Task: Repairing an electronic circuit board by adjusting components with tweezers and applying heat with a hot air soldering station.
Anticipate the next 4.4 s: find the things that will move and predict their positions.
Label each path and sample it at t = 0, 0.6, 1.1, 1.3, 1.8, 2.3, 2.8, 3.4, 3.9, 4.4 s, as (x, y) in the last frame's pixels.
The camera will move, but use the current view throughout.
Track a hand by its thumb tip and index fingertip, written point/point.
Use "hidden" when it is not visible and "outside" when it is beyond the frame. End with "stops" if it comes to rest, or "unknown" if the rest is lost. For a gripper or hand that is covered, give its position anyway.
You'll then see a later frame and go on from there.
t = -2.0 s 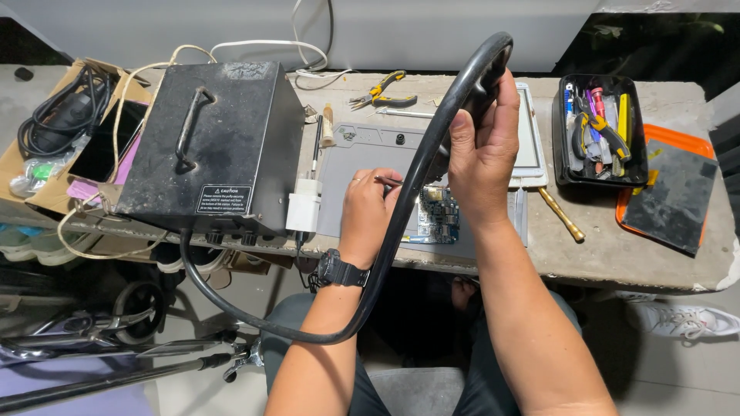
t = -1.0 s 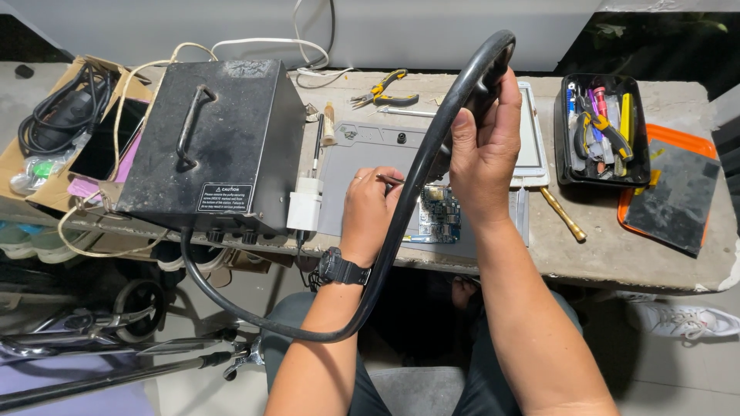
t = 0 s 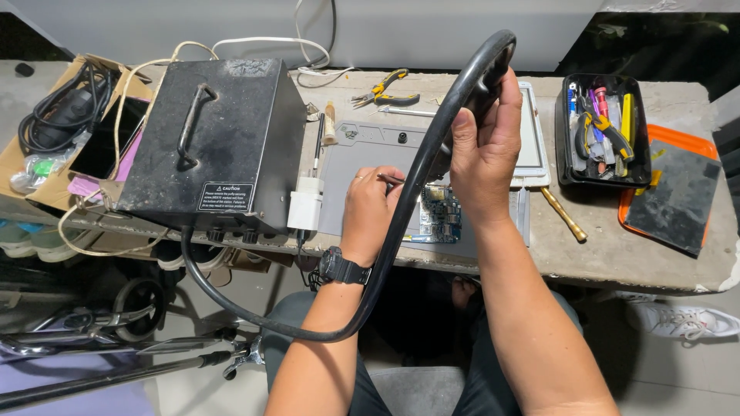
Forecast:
black hot air gun handpiece with hose: (474, 116) (477, 113) (474, 114) (474, 114) (479, 112) (493, 109) (478, 135) (510, 154) (517, 166) (437, 159)
metal tweezers: (391, 179) (393, 179) (392, 179) (392, 179) (392, 178) (367, 164) (366, 180) (373, 240) (387, 236) (391, 234)
left hand: (402, 185)/(401, 181) (401, 187)/(401, 182) (401, 187)/(402, 182) (401, 186)/(402, 182) (398, 186)/(400, 180) (374, 169)/(372, 174) (369, 186)/(364, 187) (387, 243)/(385, 236) (399, 241)/(399, 232) (401, 242)/(398, 231)
right hand: (460, 109)/(495, 66) (463, 108)/(503, 68) (462, 109)/(498, 67) (462, 108)/(499, 66) (465, 108)/(502, 67) (476, 110)/(523, 64) (463, 132)/(499, 59) (481, 168)/(545, 84) (492, 182)/(542, 84) (426, 148)/(449, 89)

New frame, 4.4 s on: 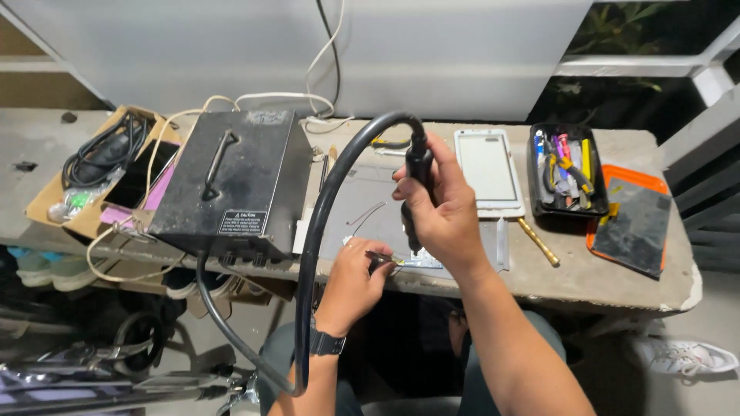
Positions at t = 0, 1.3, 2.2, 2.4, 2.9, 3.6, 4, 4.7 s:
black hot air gun handpiece with hose: (416, 187) (443, 170) (457, 165) (462, 163) (475, 160) (456, 151) (433, 159) (425, 160)
metal tweezers: (383, 258) (362, 245) (368, 225) (372, 225) (391, 202) (373, 212) (370, 216) (364, 218)
blue circuit board: (423, 254) (423, 254) (423, 254) (423, 254) (443, 221) (423, 224) stops
left hand: (392, 266)/(389, 256) (370, 246)/(371, 240) (379, 243)/(385, 243) (371, 249)/(387, 243) (390, 219)/(396, 220) (387, 220)/(381, 214) (395, 227)/(387, 222) (366, 228)/(366, 218)
right hand: (408, 179)/(423, 134) (439, 159)/(461, 119) (451, 160)/(470, 116) (455, 161)/(479, 115) (466, 159)/(496, 110) (449, 145)/(474, 112) (420, 163)/(448, 121) (413, 163)/(437, 124)

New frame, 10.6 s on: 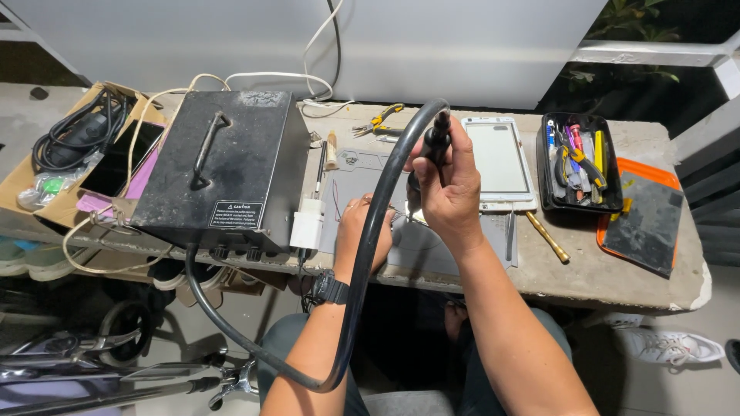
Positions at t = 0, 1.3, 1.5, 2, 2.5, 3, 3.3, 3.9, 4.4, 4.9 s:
black hot air gun handpiece with hose: (430, 156) (442, 155) (460, 154) (496, 139) (499, 135) (426, 192) (429, 192) (434, 185) (505, 157) (507, 156)
metal tweezers: (393, 209) (344, 181) (346, 177) (385, 123) (376, 162) (367, 202) (349, 228) (354, 217) (369, 191) (384, 165)
small silver metal bracket: hidden (379, 228) (379, 228) (379, 228) (379, 228) (379, 228) (379, 228) (375, 224) (429, 155) (425, 158)
left hand: (393, 212)/(386, 209) (361, 186)/(357, 180) (362, 182)/(361, 176) (406, 132)/(398, 127) (416, 122)/(408, 119) (379, 210)/(376, 199) (361, 234)/(359, 224) (360, 223)/(362, 217) (423, 149)/(419, 146) (409, 166)/(401, 159)
right hand: (418, 161)/(443, 114) (429, 153)/(454, 103) (447, 147)/(474, 96) (488, 125)/(522, 78) (490, 122)/(521, 76) (412, 190)/(429, 132) (416, 189)/(429, 127) (422, 179)/(430, 121) (500, 142)/(531, 89) (499, 147)/(531, 96)

